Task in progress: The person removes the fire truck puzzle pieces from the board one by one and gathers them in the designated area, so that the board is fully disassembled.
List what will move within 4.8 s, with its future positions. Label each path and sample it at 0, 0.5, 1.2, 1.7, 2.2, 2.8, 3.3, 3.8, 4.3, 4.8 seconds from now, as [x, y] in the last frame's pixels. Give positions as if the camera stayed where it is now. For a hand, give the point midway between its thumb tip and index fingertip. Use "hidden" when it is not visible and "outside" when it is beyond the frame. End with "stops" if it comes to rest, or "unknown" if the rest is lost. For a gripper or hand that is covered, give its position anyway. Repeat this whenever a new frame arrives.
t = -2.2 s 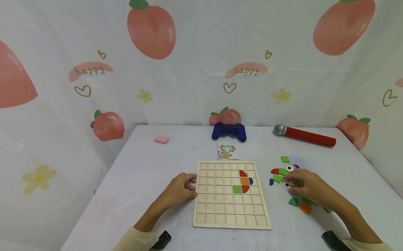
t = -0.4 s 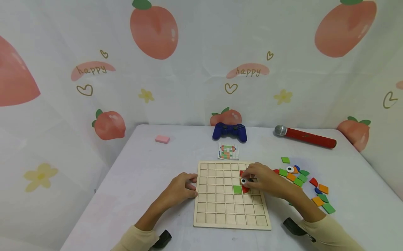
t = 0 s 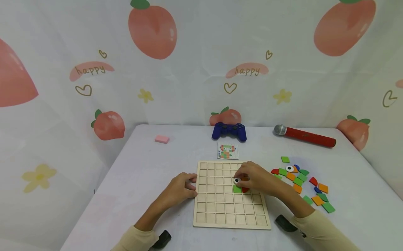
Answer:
light green square tile: [283, 172] [283, 172] [283, 172] [283, 172] [283, 172] [283, 171] [283, 171] [283, 169] [268, 169] [249, 172]
right hand: [233, 183] [232, 183] [239, 180] [257, 174] [271, 172] [281, 174] [283, 174] [281, 173] [266, 172] [247, 173]

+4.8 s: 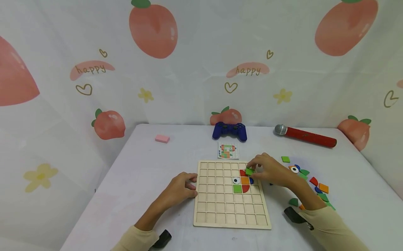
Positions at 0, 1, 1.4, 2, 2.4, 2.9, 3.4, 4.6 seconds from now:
light green square tile: [249, 172] [236, 172] stops
right hand: [247, 173] [234, 174] [234, 174] [236, 172] [246, 167] [265, 158] [279, 157] [283, 164]

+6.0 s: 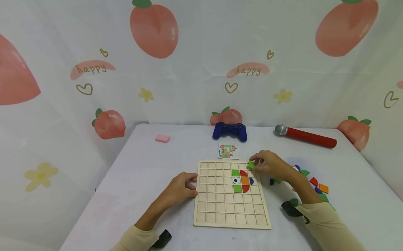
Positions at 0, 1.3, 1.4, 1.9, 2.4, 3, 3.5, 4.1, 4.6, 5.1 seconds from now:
light green square tile: [251, 165] [228, 171] stops
right hand: [249, 167] [226, 174] [226, 174] [226, 175] [227, 173] [250, 173] [274, 177] [294, 181] [298, 184] [298, 185]

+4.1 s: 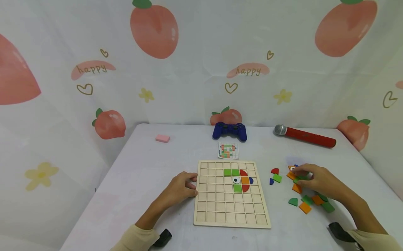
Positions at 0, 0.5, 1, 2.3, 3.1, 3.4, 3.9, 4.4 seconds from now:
light green square tile: [297, 181] [297, 181] [300, 183] [287, 179] [245, 171] [235, 171] [224, 172] [219, 171]
right hand: [294, 180] [298, 183] [298, 184] [285, 182] [243, 173] [233, 174] [221, 174] [216, 174]

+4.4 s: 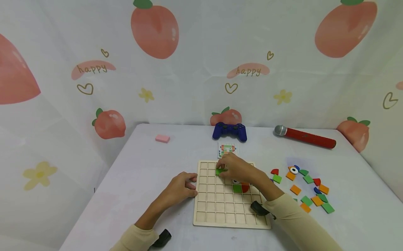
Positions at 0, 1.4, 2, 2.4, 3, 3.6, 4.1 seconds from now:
right hand: [216, 174] [242, 171] [263, 167] [273, 169] [275, 173] [275, 174] [269, 172]

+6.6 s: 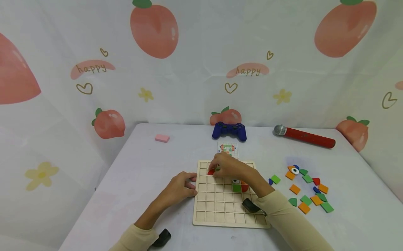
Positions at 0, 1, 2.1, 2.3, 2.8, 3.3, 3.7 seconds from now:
right hand: [209, 175] [226, 176] [279, 174] [284, 174] [289, 176] [287, 178] [286, 178]

